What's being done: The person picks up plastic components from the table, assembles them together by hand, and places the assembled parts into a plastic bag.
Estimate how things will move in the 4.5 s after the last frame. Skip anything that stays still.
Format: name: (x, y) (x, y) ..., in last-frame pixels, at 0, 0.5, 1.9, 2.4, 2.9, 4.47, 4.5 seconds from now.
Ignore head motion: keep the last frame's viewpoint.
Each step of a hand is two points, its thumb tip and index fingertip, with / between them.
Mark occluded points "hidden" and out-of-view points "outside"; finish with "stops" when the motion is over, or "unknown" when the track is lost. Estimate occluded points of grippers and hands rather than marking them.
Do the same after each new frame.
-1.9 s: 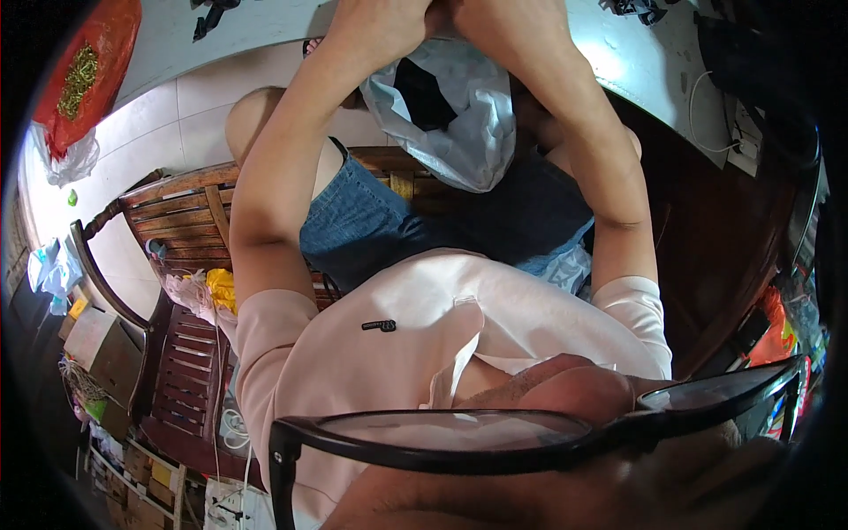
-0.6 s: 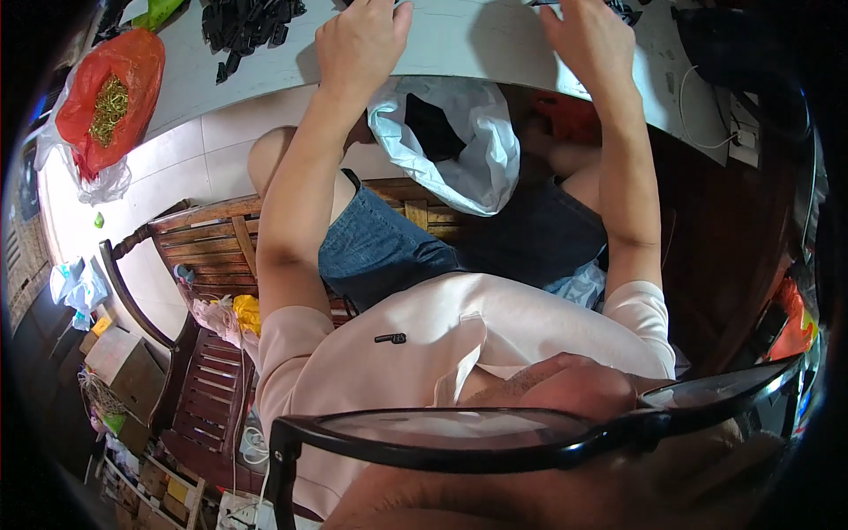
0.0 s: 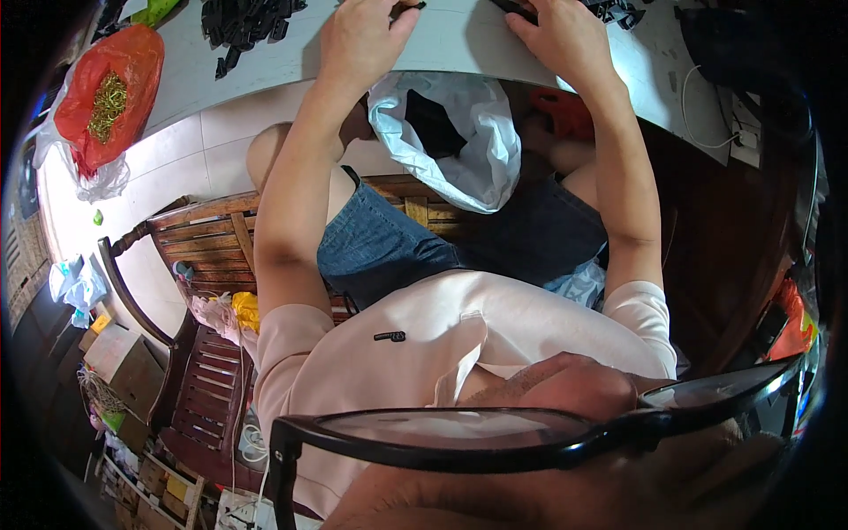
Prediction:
black plastic clip half: (411, 7) (428, 22) hidden hidden hidden hidden hidden
left hand: (414, 11)/(412, 4) (426, 30)/(418, 20) (435, 35)/(430, 24) (442, 67)/(442, 56) (425, 2)/outside (447, 33)/(439, 21) (448, 32)/(439, 21)
right hand: (516, 15)/(529, 8) (497, 2)/(499, 3) (450, 18)/(462, 15) (461, 45)/(448, 43) outside outside/(482, 16) outside/(480, 14)

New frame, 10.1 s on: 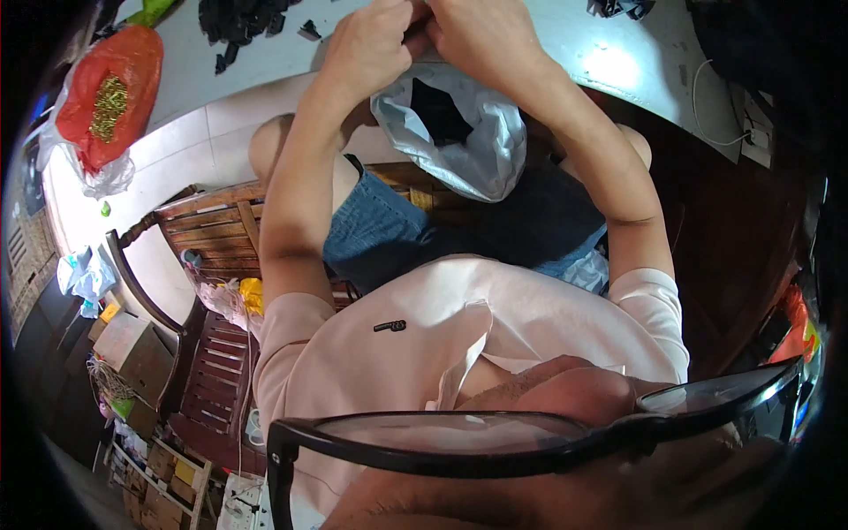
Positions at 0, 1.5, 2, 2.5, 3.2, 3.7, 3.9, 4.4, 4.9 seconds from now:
black plastic clip half: hidden hidden outside outside (469, 1) (444, 10) (435, 13) (471, 39) (456, 78)
left hand: (424, 34)/(421, 15) (421, 8)/outside (424, 17)/(425, 6) (429, 17)/outside (425, 13)/(420, 4) (424, 15)/(412, 7) (418, 22)/(417, 9) (458, 51)/(456, 35) outside
right hand: (436, 19)/(448, 10) outside outside outside outside outside outside (467, 17)/(470, 27) (446, 61)/(446, 56)

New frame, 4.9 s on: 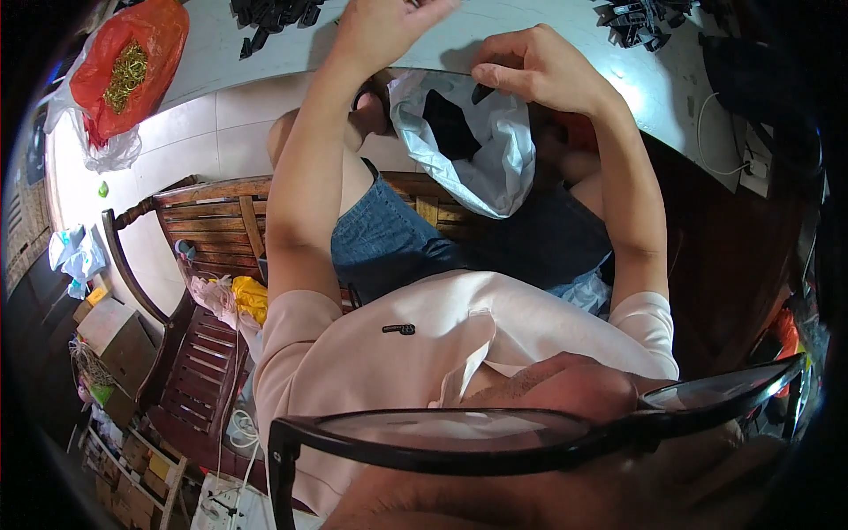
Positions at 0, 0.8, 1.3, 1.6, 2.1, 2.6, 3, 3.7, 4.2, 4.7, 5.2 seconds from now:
black plastic clip half: hidden (521, 13) (533, 13) (547, 15) hidden hidden hidden outside hidden hidden hidden
left hand: (446, 10)/outside outside outside (462, 8)/outside (465, 22)/(456, 11) (466, 25)/(454, 17) (465, 24)/(456, 13) (465, 24)/(463, 10) (488, 45)/(492, 34) (495, 48)/(473, 65) (494, 50)/(462, 65)
right hand: (475, 73)/(474, 69) (511, 13)/(522, 3) (522, 13)/(536, 12) outside outside/(520, 12) (507, 1)/(514, 21) (496, 2)/(513, 12) (489, 11)/(499, 8) (498, 11)/(489, 20) (505, 16)/(497, 23) (507, 18)/(495, 24)

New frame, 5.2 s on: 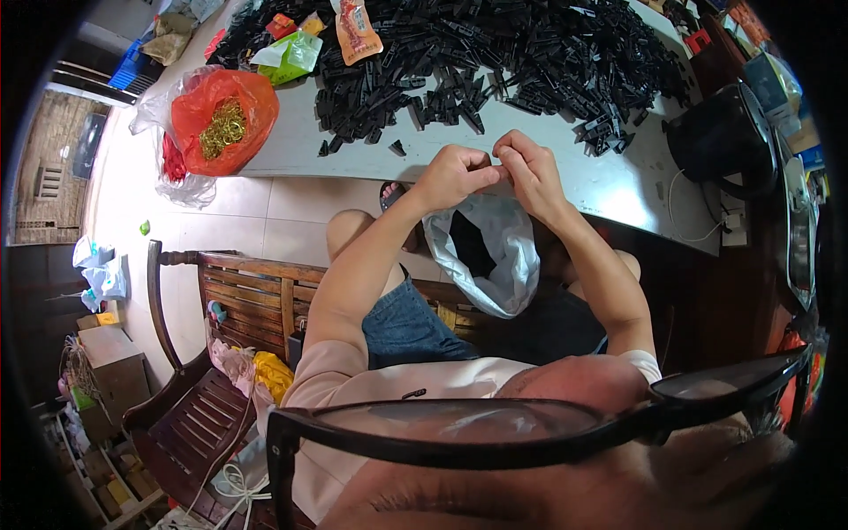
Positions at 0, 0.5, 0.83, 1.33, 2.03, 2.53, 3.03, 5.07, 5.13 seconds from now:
black plastic clip half: hidden (498, 169) (485, 217) hidden hidden hidden hidden hidden hidden
left hand: (498, 174)/(476, 187) (473, 142)/(466, 163) (299, 222)/(330, 212) (362, 249)/(365, 247) (413, 218)/(409, 214) (425, 228)/(419, 228) unknown
right hand: (505, 148)/(498, 153) (504, 151)/(501, 158) (489, 211)/(496, 197) (497, 185)/(501, 182) (481, 200)/(491, 189) (470, 203)/(483, 191) stops

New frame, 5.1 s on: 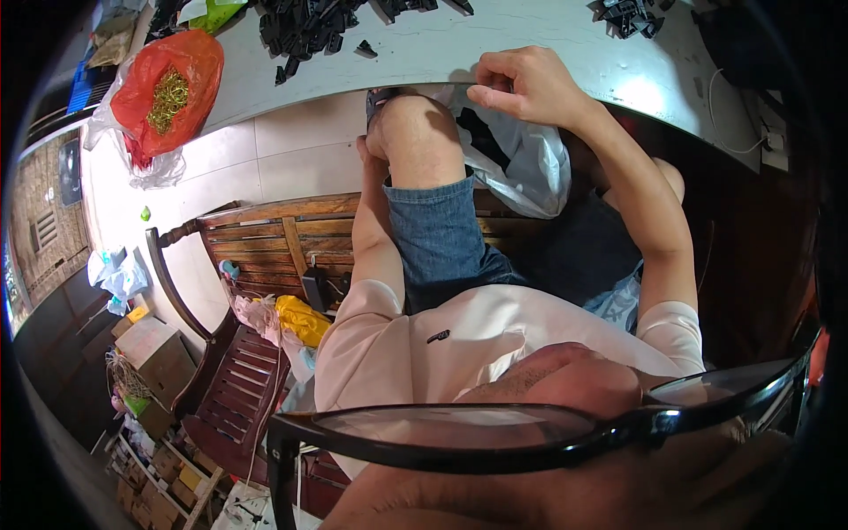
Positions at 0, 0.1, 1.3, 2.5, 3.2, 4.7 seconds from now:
right hand: (472, 96)/(484, 84) (471, 96)/(483, 84) (474, 93)/(490, 82) (460, 16)/(462, 5) (488, 14)/(500, 13) (504, 24)/(509, 27)

